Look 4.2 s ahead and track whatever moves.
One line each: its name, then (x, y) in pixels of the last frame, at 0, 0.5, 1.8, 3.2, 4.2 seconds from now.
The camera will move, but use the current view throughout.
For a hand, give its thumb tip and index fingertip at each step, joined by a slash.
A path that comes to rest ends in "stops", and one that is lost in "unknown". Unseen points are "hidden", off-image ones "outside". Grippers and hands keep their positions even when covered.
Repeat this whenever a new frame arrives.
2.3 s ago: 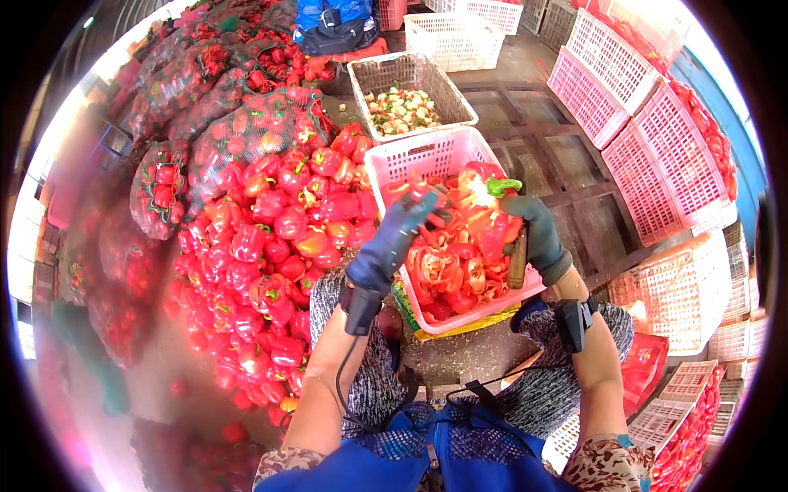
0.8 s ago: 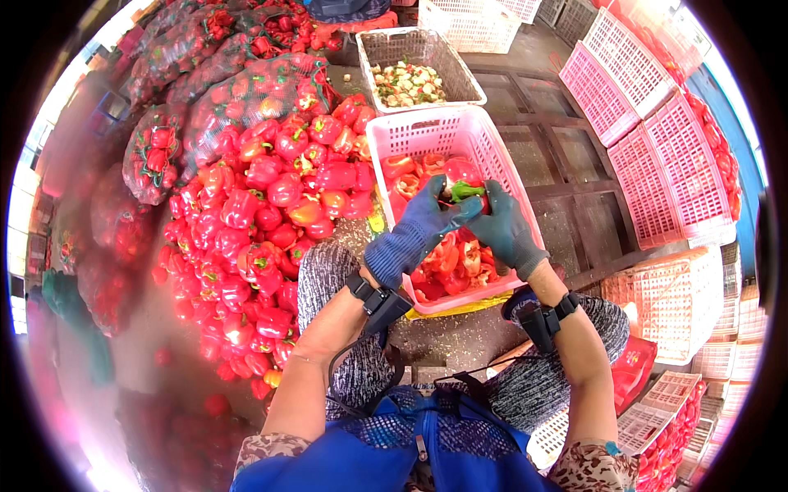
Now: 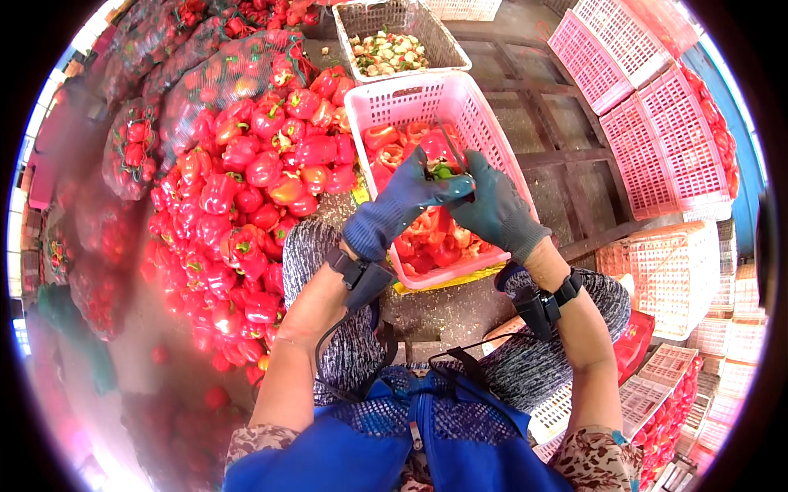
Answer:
knife with wooden handle: (454, 155) (492, 241) (519, 215) (485, 213) (510, 224)
large red bell pepper: hidden hidden hidden (300, 277) (466, 160)
left hand: (462, 177)/(453, 152) (451, 189)/(445, 169) (416, 79)/(427, 90) (323, 293)/(320, 284) (452, 168)/(445, 123)
right hand: (452, 193)/(464, 172) (445, 206)/(456, 183) (531, 169)/(503, 179) (470, 157)/(456, 149) (510, 154)/(491, 161)

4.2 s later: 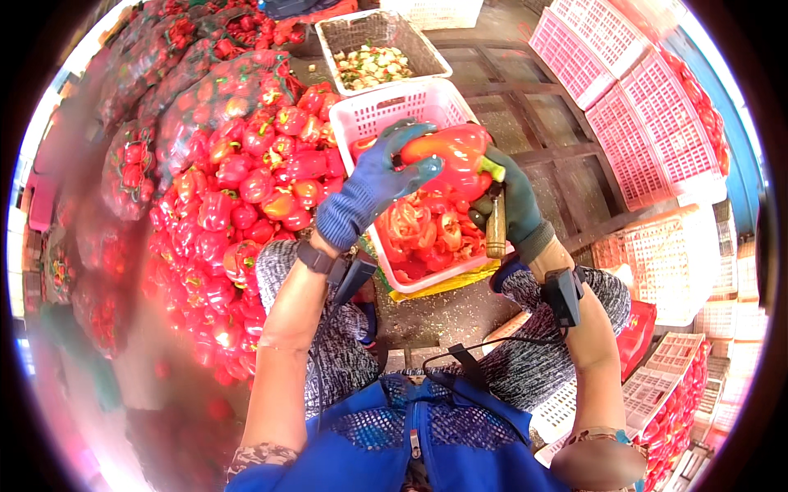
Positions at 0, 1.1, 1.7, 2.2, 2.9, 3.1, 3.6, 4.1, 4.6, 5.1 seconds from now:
knife with wooden handle: (496, 219) (464, 182) (453, 193) (481, 189) (474, 209) (461, 198) (454, 194) (431, 168) (425, 156) (450, 178)
large red bell pepper: (448, 160) (421, 182) (424, 191) (398, 174) (434, 213) (422, 205) (422, 201) (410, 183) (412, 171) (418, 165)
left hand: (434, 168)/(426, 125) (431, 209)/(402, 167) (431, 220)/(404, 163) (422, 203)/(382, 146) (441, 254)/(431, 170) (435, 219)/(422, 169) (429, 195)/(421, 167) (380, 161)/(418, 153) (390, 148)/(408, 153) (392, 143)/(414, 149)
right hand: (492, 151)/(473, 159) (453, 201)/(453, 177) (451, 216)/(446, 184) (463, 191)/(459, 193) (461, 207)/(449, 207) (440, 213)/(435, 207) (434, 214)/(430, 219) (425, 200)/(422, 201) (405, 178)/(415, 164) (415, 167)/(425, 153)

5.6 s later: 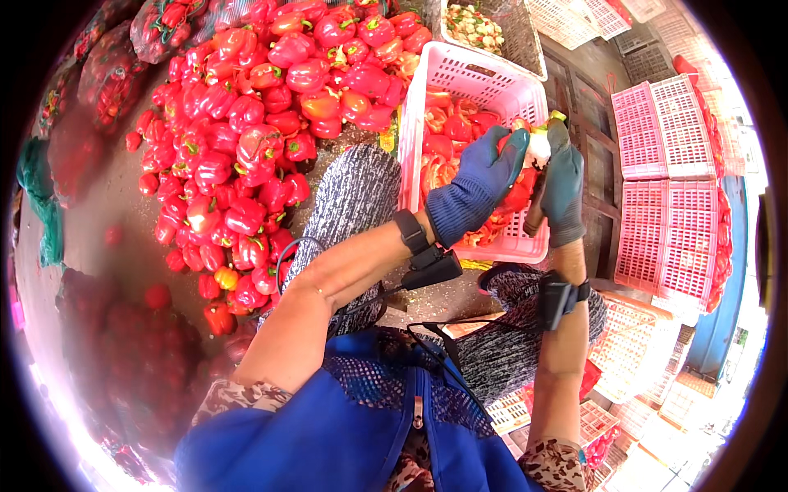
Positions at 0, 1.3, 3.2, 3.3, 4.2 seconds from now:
knife with wooden handle: (537, 207) (562, 93) (514, 222) (517, 228) (530, 214)
large red bell pepper: (518, 160) (457, 196) hidden hidden hidden
red bell pepper: (359, 161) (359, 161) (482, 170) (485, 176) (501, 173)
left hand: (519, 131)/(516, 145) (425, 141)/(429, 144) (478, 196)/(474, 112) (488, 202)/(480, 117) (506, 171)/(514, 153)
right hand: (548, 129)/(531, 138) (579, 59)/(569, 63) (520, 151)/(484, 154) (527, 158)/(492, 159) (550, 161)/(524, 152)

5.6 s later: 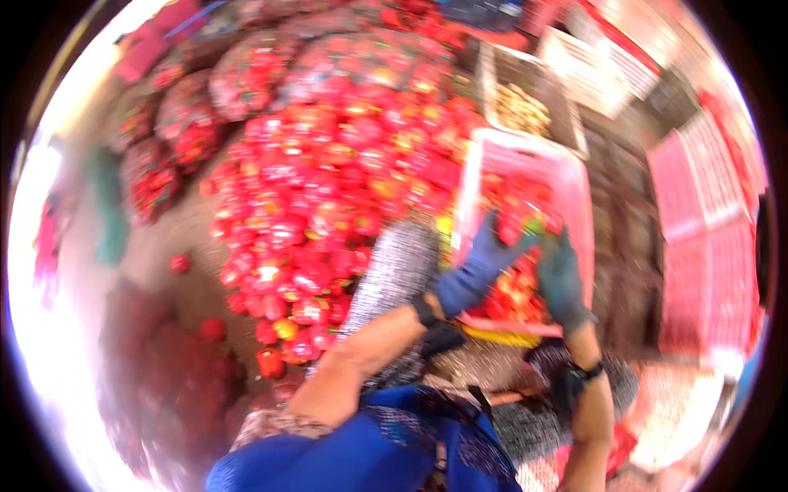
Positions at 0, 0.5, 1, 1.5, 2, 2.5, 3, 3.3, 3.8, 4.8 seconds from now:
knife with wooden handle: hidden (549, 240) (543, 245) (578, 262) (568, 285) (556, 269) (544, 224) (547, 235) (553, 243) (522, 233)
red bell pepper: (522, 221) (529, 233) (523, 242) (516, 243) (541, 238) (535, 224) (515, 226) (518, 231) (529, 243) (507, 255)
left hand: (535, 237)/(521, 206) (535, 260)/(525, 218) (526, 265)/(517, 225) (507, 260)/(525, 224) (524, 254)/(535, 223) (519, 231)/(509, 198) (515, 233)/(504, 205) (520, 246)/(507, 204) (511, 251)/(516, 221) (496, 271)/(508, 254)
right hand: (543, 245)/(545, 220) (549, 263)/(560, 232) (552, 263)/(552, 237) (587, 239)/(578, 243) (571, 238)/(556, 240) (567, 235)/(555, 231) (526, 244)/(546, 212) (524, 253)/(543, 217) (533, 267)/(554, 231) (509, 282)/(525, 251)

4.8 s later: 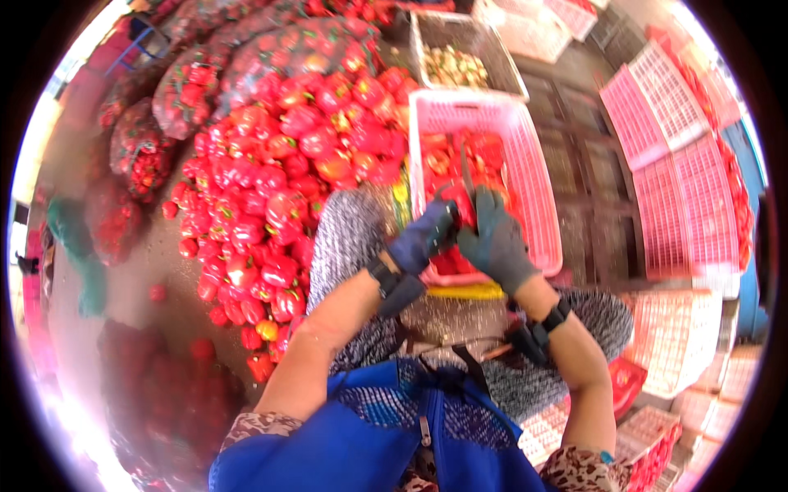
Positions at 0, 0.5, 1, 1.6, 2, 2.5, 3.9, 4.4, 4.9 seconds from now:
knife with wooden handle: (468, 178) (484, 182) (473, 180) (520, 251) (514, 248) (534, 242) (525, 258) (540, 244) (516, 235)
red bell pepper: (458, 204) (462, 198) (458, 203) (484, 214) (481, 217) (499, 217) (501, 236) (519, 222) (493, 222)
left hand: (450, 222)/(460, 203) (456, 190)/(465, 192) (463, 219)/(467, 214) (487, 223)/(479, 210) (488, 230)/(474, 219) (496, 233)/(491, 220) (479, 252)/(503, 221) (498, 233)/(510, 203) (491, 235)/(489, 215)
right hand: (465, 230)/(475, 196) (477, 209)/(481, 187) (473, 211)/(482, 191) (505, 214)/(507, 197) (501, 215)/(506, 200) (523, 222)/(517, 224) (514, 206)/(502, 237) (534, 203)/(522, 221) (496, 197)/(490, 219)

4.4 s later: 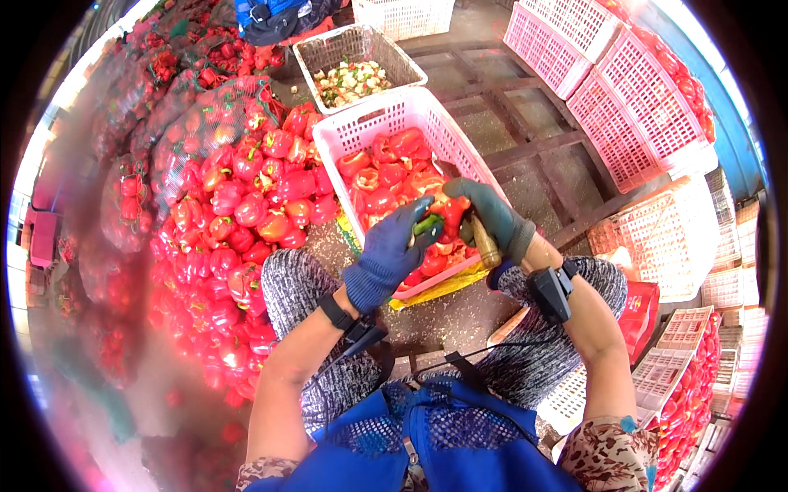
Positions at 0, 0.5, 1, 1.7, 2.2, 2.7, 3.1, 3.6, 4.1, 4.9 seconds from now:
knife with wooden handle: (475, 224) (449, 226) (439, 204) (425, 202) (424, 218) (465, 239) (422, 222) (446, 256) (441, 223) (443, 245)
red bell pepper: (445, 212) (423, 222) (418, 228) (411, 217) (405, 221) (405, 211) (398, 243) (411, 263) (407, 242) (393, 218)
left hand: (429, 232)/(426, 199) (426, 235)/(418, 216) (410, 225)/(411, 220) (420, 238)/(409, 222) (408, 240)/(398, 216) (407, 235)/(404, 217) (401, 239)/(425, 235) (404, 280)/(419, 255) (397, 227)/(405, 217) (396, 222)/(402, 196)
right hand: (450, 187)/(449, 209) (412, 198)/(418, 220) (410, 213)/(422, 206) (424, 224)/(424, 186) (418, 234)/(412, 199) (420, 207)/(426, 205) (409, 241)/(403, 227) (433, 257)/(420, 263) (427, 206)/(418, 217) (415, 199)/(407, 221)

